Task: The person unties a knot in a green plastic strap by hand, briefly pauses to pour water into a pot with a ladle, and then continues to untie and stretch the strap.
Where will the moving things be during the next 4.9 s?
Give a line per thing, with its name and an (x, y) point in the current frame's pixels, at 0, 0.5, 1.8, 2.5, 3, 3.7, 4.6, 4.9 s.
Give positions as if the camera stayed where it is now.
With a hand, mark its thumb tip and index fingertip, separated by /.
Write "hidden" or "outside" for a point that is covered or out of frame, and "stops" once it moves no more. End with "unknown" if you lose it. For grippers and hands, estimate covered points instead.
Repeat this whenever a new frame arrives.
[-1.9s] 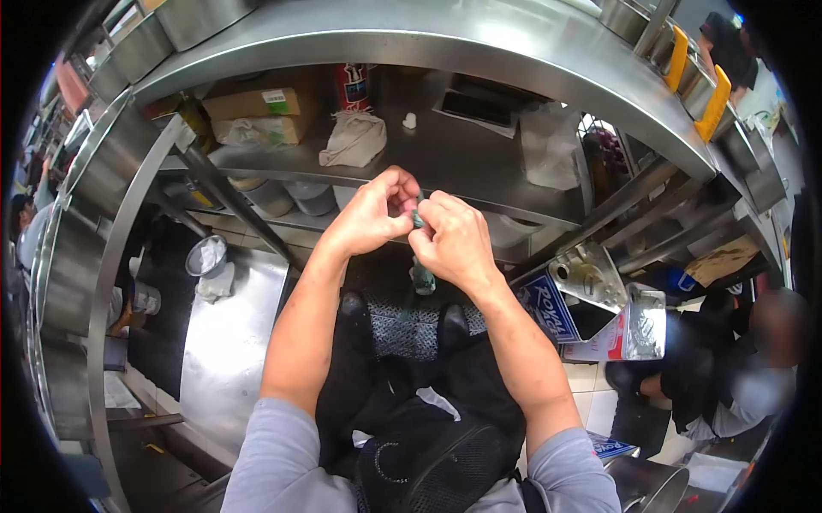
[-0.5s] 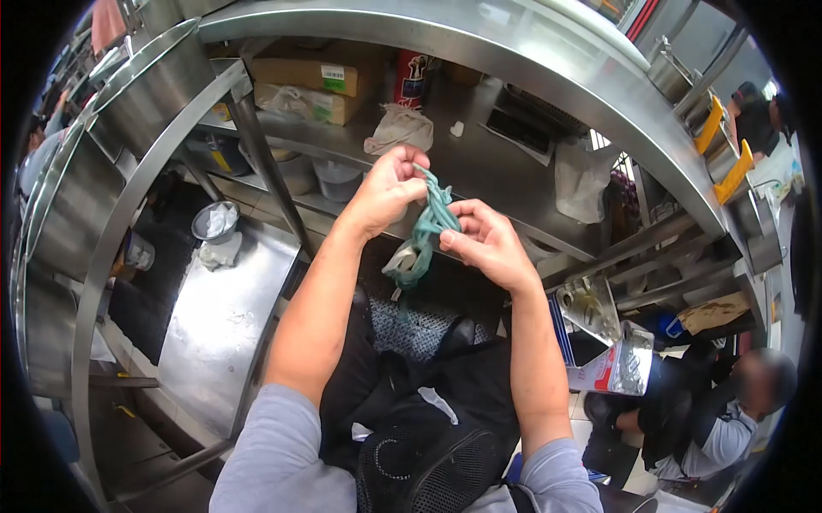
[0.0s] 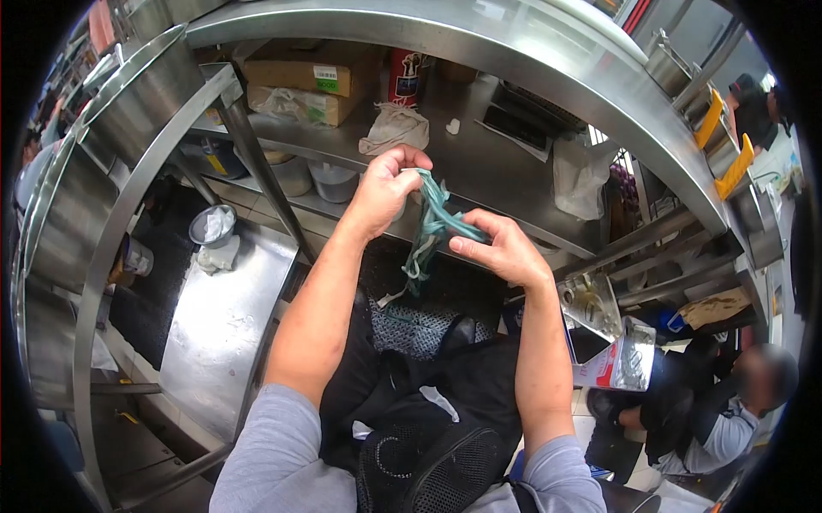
green plastic strap: (433, 228) (451, 212) (474, 211) (463, 228) (467, 222) (453, 212) (479, 238) (478, 243)
left hand: (418, 170)/(427, 157) (428, 182)/(433, 165) (463, 207)/(457, 189) (474, 202)/(473, 197) (456, 172)/(458, 185) (467, 189)/(468, 190) (474, 189)/(477, 192) (495, 243)/(495, 203)
right hand: (454, 240)/(456, 231) (519, 204)/(497, 188) (550, 185)/(543, 187) (476, 222)/(476, 190) (499, 208)/(495, 193) (496, 208)/(495, 188) (518, 189)/(517, 177) (529, 186)/(529, 174)

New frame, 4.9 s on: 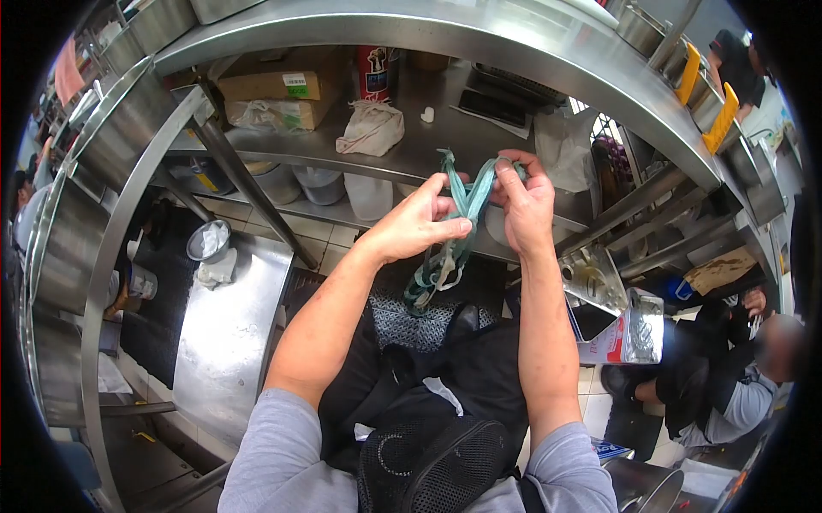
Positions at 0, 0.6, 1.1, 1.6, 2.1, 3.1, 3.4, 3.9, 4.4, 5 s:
green plastic strap: (456, 224) (453, 205) (453, 199) (441, 205) (431, 204) (422, 209) (423, 221) (454, 204) (478, 207) (470, 195)
left hand: (471, 222)/(470, 183) (443, 186)/(447, 165) (449, 199)/(443, 185) (443, 174)/(450, 178) (431, 169)/(429, 171) (424, 163)/(433, 173) (429, 172)/(435, 178) (427, 205)/(426, 190) (413, 199)/(416, 183) (343, 164)/(344, 151)
right hand: (501, 160)/(501, 150) (501, 162)/(498, 154) (494, 162)/(487, 156) (484, 166)/(495, 158) (443, 192)/(446, 177) (441, 197)/(447, 181) (451, 195)/(448, 177) (525, 161)/(525, 146) (553, 157)/(552, 143) (604, 170)/(604, 160)

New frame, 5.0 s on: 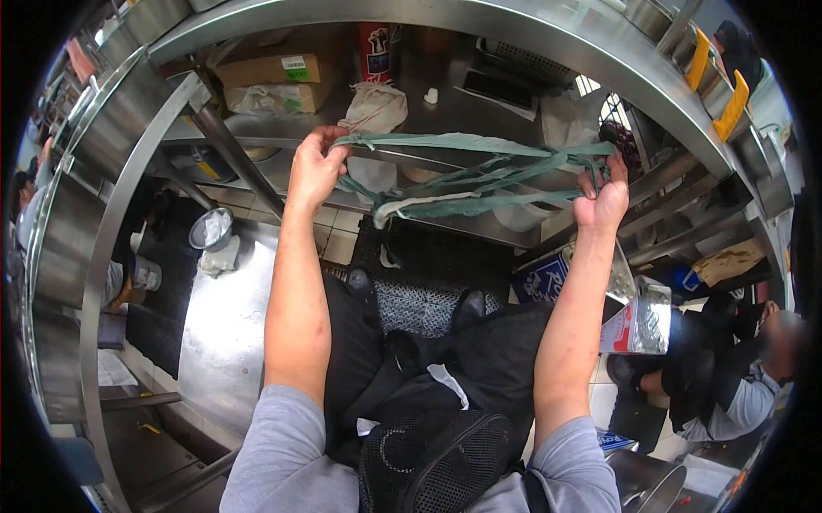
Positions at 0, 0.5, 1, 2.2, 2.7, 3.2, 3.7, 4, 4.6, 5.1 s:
green plastic strap: (475, 176) (480, 205) (481, 202) (488, 204) (451, 191) (445, 175) (483, 180) (496, 210) (476, 223) (439, 211)
left hand: (343, 145)/(344, 132) (380, 185)/(391, 167) (468, 194)/(463, 176) (477, 209)/(475, 183) (452, 183)/(473, 168) (379, 126)/(407, 133) (368, 127)/(386, 141) (439, 223)/(428, 182) (473, 203)/(470, 158) (318, 110)/(333, 115)
right hand: (614, 153)/(614, 142) (558, 139)/(556, 125) (507, 143)/(503, 134) (506, 142)/(504, 135) (483, 178)/(492, 121) (490, 161)/(486, 153) (541, 140)/(536, 142) (519, 145)/(513, 145) (481, 160)/(477, 161) (471, 209)/(471, 177)

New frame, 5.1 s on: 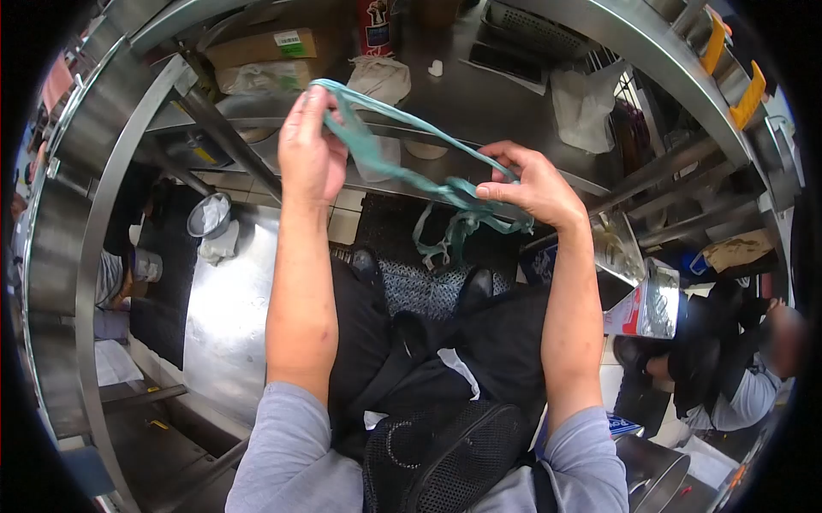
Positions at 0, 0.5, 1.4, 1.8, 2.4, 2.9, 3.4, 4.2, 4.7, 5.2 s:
green plastic strap: (450, 190) (419, 185) (413, 59) (404, 78) (494, 116) (461, 124) (480, 155) (516, 157) (486, 132) (423, 97)
left hand: (313, 83)/(330, 88) (200, 84)/(234, 64) outside outside (347, 80)/(334, 71) (350, 90)/(307, 76) (485, 151)/(472, 131) (515, 196)/(516, 175) (486, 128)/(477, 130) (323, 37)/(332, 23)
right hand: (483, 187)/(483, 153) (539, 117)/(523, 106) (455, 166)/(447, 149) (557, 118)/(544, 107) (615, 62)/(592, 56) (579, 34)/(552, 22) (567, 19)/outside (585, 40)/(562, 2) (553, 79)/(543, 58) (534, 146)/(531, 121)

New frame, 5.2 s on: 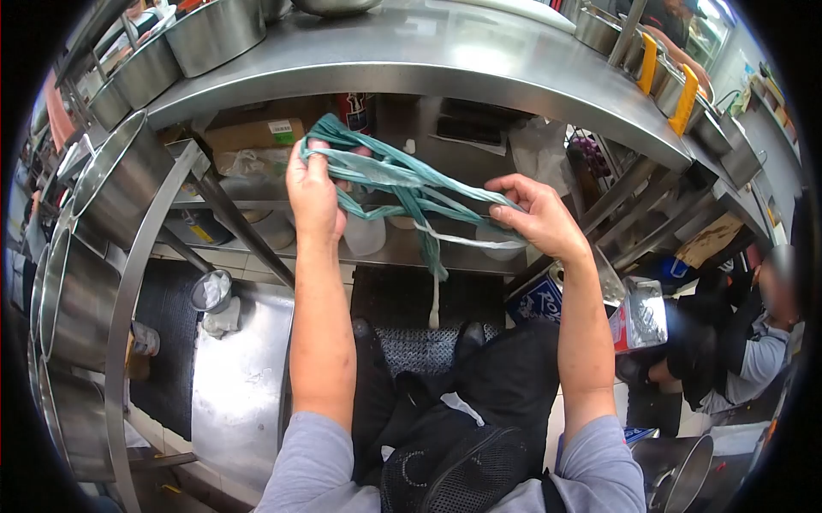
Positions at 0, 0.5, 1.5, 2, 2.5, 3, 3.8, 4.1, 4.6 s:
green plastic strap: (405, 183) (441, 239) (455, 209) (449, 233) (453, 231) (449, 230) (429, 237) (428, 240) (465, 233)
left hand: (322, 137)/(326, 123) (419, 213)/(416, 169) (465, 193)/(455, 194) (452, 187)/(444, 201) (430, 199)/(421, 199) (459, 201)/(452, 191) (441, 199)/(435, 201) (439, 199)/(432, 200) (419, 204)/(413, 194)
right hand: (496, 209)/(491, 188) (501, 185)/(495, 180) (489, 155)/(477, 146) (464, 194)/(469, 180) (491, 184)/(489, 172) (470, 194)/(471, 175) (488, 180)/(496, 165) (448, 209)/(447, 195) (521, 173)/(514, 153)

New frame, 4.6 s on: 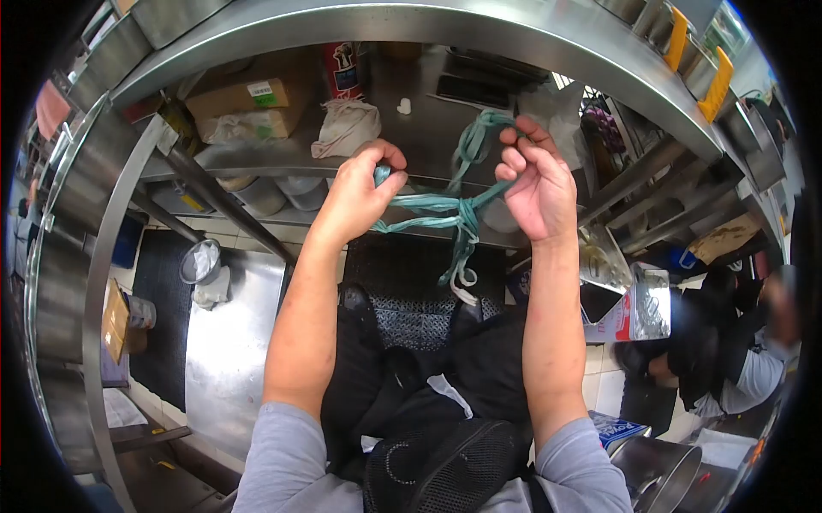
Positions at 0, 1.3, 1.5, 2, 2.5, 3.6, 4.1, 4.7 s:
green plastic strap: (457, 208) (393, 247) (419, 230) (319, 248) (526, 225) (509, 55) (498, 113) (560, 265)
left hand: (405, 171)/(399, 159) (465, 224)/(444, 157) (396, 165)/(391, 133) outside (339, 28)/(329, 4) (154, 90)/(157, 42) (201, 114)/(209, 106) (214, 186)/(221, 139)
right hand: (528, 141)/(520, 117) (466, 165)/(445, 133) (534, 109)/(504, 84) (496, 385)/(480, 346) unknown

